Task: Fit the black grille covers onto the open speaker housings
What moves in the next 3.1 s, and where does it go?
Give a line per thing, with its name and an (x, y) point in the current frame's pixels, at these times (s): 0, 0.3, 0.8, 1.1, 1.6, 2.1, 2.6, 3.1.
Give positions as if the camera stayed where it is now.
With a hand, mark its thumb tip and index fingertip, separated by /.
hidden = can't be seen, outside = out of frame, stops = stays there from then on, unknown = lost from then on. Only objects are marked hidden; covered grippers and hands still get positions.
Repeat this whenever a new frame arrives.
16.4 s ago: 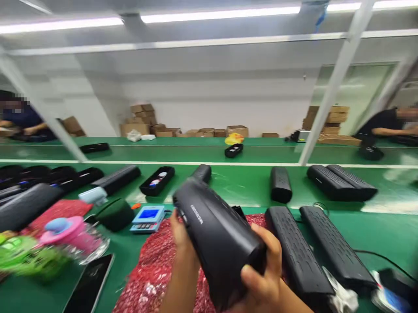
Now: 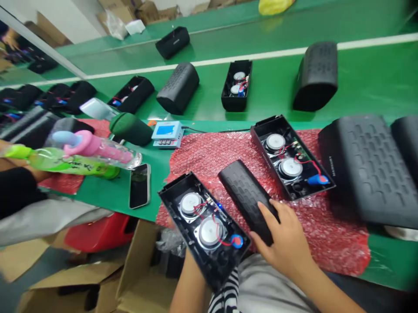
black grille cover: (251, 200) (250, 197) (234, 216) (224, 217) (223, 216) (224, 214) (219, 216) (223, 212)
right hand: (256, 230)/(259, 206) (258, 227)/(265, 192) (241, 256)/(242, 206) (233, 252)/(235, 205) stops

